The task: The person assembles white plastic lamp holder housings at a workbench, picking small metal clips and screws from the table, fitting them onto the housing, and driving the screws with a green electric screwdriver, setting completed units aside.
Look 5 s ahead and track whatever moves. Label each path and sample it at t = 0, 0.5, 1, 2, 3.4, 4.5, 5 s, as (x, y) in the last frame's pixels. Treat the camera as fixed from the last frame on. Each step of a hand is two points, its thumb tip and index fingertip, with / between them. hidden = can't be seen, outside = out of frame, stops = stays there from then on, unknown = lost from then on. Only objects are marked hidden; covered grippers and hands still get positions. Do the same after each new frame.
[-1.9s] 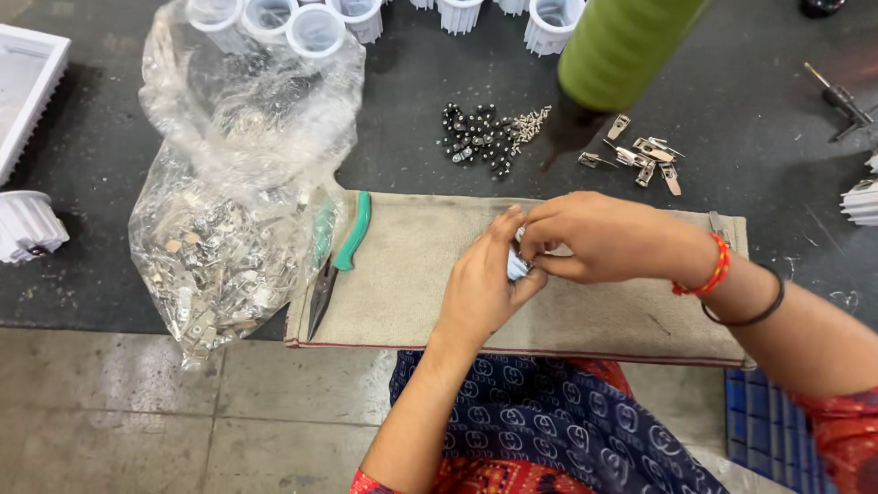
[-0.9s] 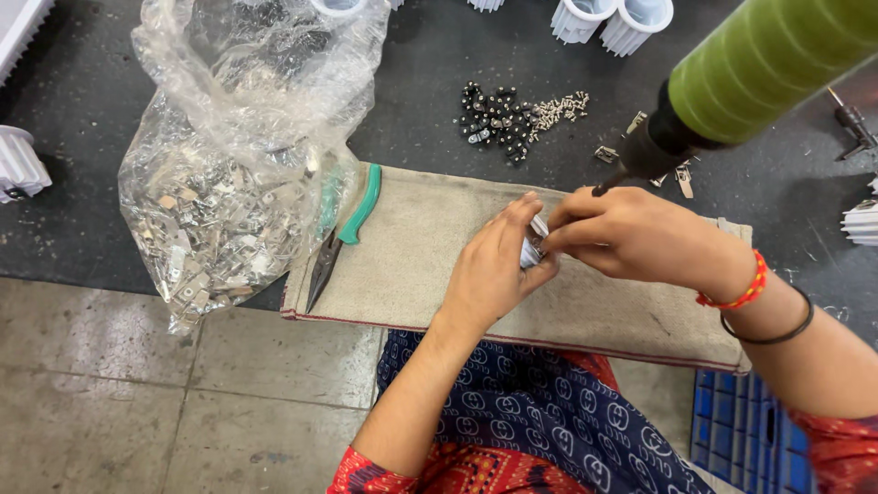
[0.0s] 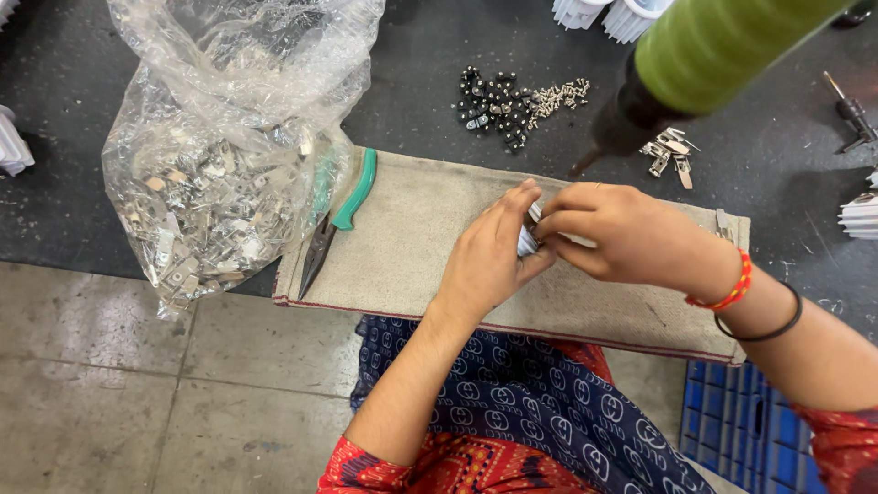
green electric screwdriver: (707, 55) (707, 55) (707, 55) (707, 55) (707, 55) (694, 209) (673, 227)
white plastic lamp housing: (528, 233) (521, 237) (533, 232) (553, 235) (551, 234) (548, 237) (546, 239)
small metal clip: (532, 226) (525, 231) (539, 229) (559, 232) (556, 232) (549, 240) (548, 241)
left hand: (550, 251)/(532, 188) (541, 258)/(525, 194) (553, 250)/(536, 189) (572, 253)/(557, 196) (567, 248)/(553, 195) (563, 245)/(546, 202) (559, 251)/(544, 205)
right hand: (554, 248)/(548, 235) (537, 250)/(540, 239) (554, 245)/(548, 228) (575, 247)/(565, 233) (577, 246)/(560, 234) (700, 196)/(715, 165) (692, 223)/(698, 203)

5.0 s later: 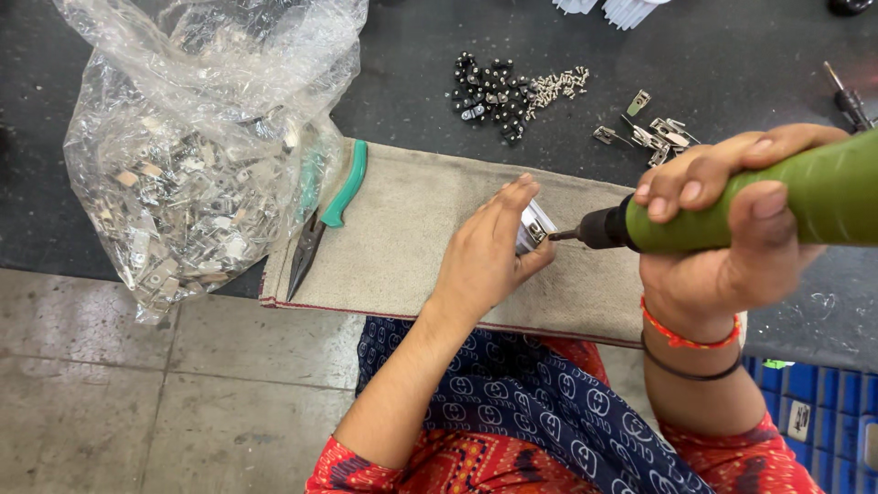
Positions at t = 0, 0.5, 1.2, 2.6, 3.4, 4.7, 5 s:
green electric screwdriver: (768, 203) (742, 201) (743, 218) (761, 173) (712, 135) (574, 18) (574, 18)
white plastic lamp housing: (534, 228) (537, 228) (546, 232) (503, 243) (491, 249) (483, 235) (479, 233)
small metal clip: hidden hidden hidden hidden hidden (513, 217) (488, 228)
left hand: (550, 243)/(531, 185) (556, 240)/(534, 187) (563, 241)/(542, 191) (523, 262)/(499, 204) (507, 268)/(479, 202) (500, 254)/(469, 189) (499, 258)/(472, 189)
right hand: (741, 202)/(746, 175) (739, 195)/(727, 181) (698, 196)/(730, 179) (657, 177)/(684, 158) (569, 187)/(598, 145) (518, 244)/(527, 217) (494, 248)/(500, 227)

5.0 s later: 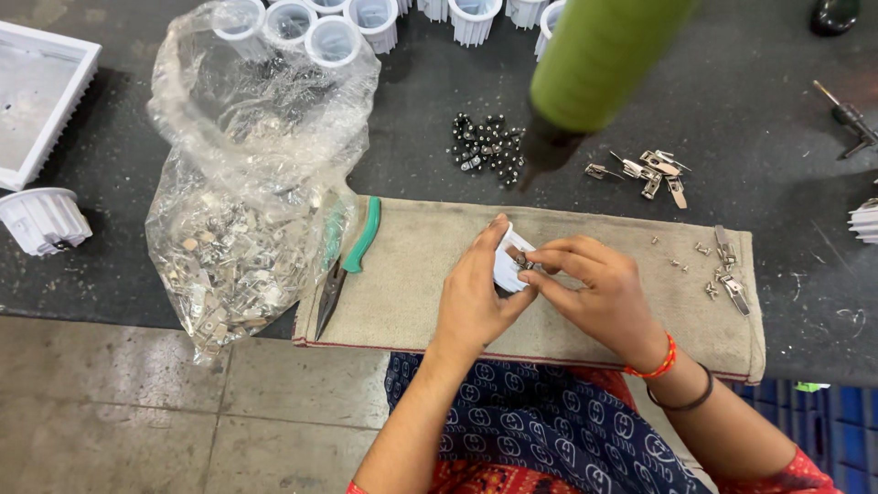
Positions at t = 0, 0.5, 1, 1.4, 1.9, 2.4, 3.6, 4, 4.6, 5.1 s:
green electric screwdriver: (593, 66) (593, 66) (593, 66) (593, 66) (593, 66) (593, 66) (749, 177) (742, 216) (723, 212) (720, 207)
white plastic lamp housing: (512, 262) (513, 264) (516, 261) (520, 264) (521, 264) (523, 261) (530, 257) stops
small metal clip: (520, 257) (517, 259) (522, 263) (527, 266) (529, 260) (530, 255) (537, 258) stops
left hand: (533, 285)/(502, 220) (538, 280)/(515, 217) (535, 271)/(525, 216) (541, 274)/(530, 220) (543, 278)/(529, 220) (546, 280)/(530, 216) (553, 266)/(529, 213) stops
right hand: (527, 276)/(531, 255) (525, 275)/(532, 262) (540, 155)/(535, 150) (532, 164)/(530, 156) (548, 260)/(550, 247) (552, 271)/(541, 261) (719, 155)/(737, 143) (676, 205)/(696, 191) (660, 199)/(679, 182) (662, 195)/(682, 178)

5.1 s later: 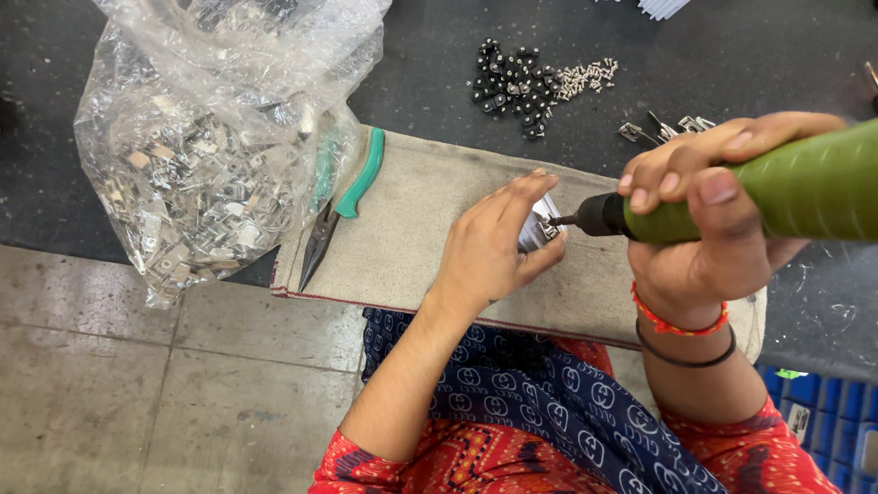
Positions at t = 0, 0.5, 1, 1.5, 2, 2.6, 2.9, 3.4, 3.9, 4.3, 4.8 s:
green electric screwdriver: (761, 192) (761, 225) (761, 227) (712, 199) (830, 34) (830, 34) (830, 34) (830, 34) (767, 195) (750, 220) (744, 219)
white plastic lamp housing: (538, 225) (546, 227) (553, 234) (544, 225) (524, 218) (511, 231) (516, 233) (525, 231) (525, 234) (526, 235) (533, 239)
small metal clip: (547, 226) (553, 230) (560, 237) (551, 231) (528, 215) (519, 222) (524, 228) (531, 234) (533, 235) (534, 236) (540, 241)
left hand: (562, 238)/(548, 176) (569, 242)/(553, 178) (576, 245)/(561, 182) (564, 240)/(547, 183) (541, 235)/(527, 179) (532, 245)/(526, 185) (535, 248)/(528, 186) (544, 242)/(530, 186) (546, 246)/(532, 189) (548, 245)/(533, 189) (553, 248)/(537, 196)
right hand: (718, 172)/(738, 156) (720, 198)/(756, 176) (776, 214)/(787, 186) (719, 202)/(706, 184) (583, 218)/(580, 198) (540, 243)/(531, 232) (534, 234)/(538, 223) (674, 112)/(694, 93) (711, 174)/(749, 155) (720, 209)/(739, 190) (696, 210)/(726, 189)

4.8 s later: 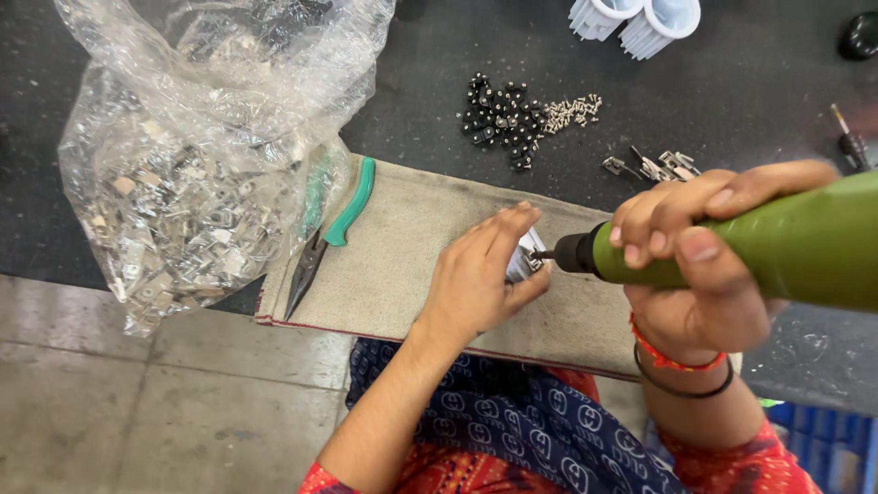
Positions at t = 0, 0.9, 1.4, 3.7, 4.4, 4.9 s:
green electric screwdriver: (755, 244) (800, 111) (409, 13) stops
white plastic lamp housing: (525, 257) (495, 254) (508, 227) hidden hidden hidden
left hand: (546, 267)/(531, 211) (522, 277)/(501, 211) (513, 259)/(516, 231) unknown
right hand: (706, 234)/(739, 212) (598, 228)/(622, 181) (815, 199)/(848, 165) (774, 65)/(768, 40) outside (530, 147)/(536, 138)

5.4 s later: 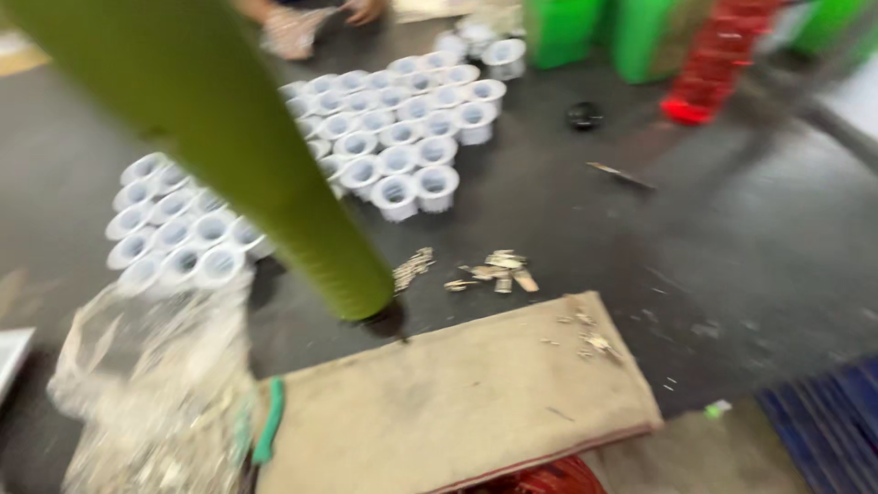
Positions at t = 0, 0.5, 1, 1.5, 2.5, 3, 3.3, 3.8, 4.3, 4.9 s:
green electric screwdriver: (213, 130) (213, 130) (213, 130) (213, 130) (213, 130) (405, 197) (521, 190) (595, 268) (585, 262) (578, 259)
white plastic lamp housing: (336, 195) (336, 195) (336, 195) (322, 215) (419, 385) (426, 392) stops
left hand: (461, 473)/(457, 472) outside (347, 250)/(339, 244) (340, 188)/(339, 207) (431, 392)/(404, 353) (433, 379)/(418, 340) (357, 292)/(348, 293) (375, 315)/(368, 311) (371, 310)/(367, 301) (365, 304)/(361, 297)
right hand: (500, 492)/(502, 483) outside (461, 490)/(457, 465) (477, 468)/(474, 451) outside (358, 214)/(364, 188) (388, 275)/(394, 250) (469, 318)/(479, 293) (454, 322)/(464, 295) (434, 330)/(444, 301)

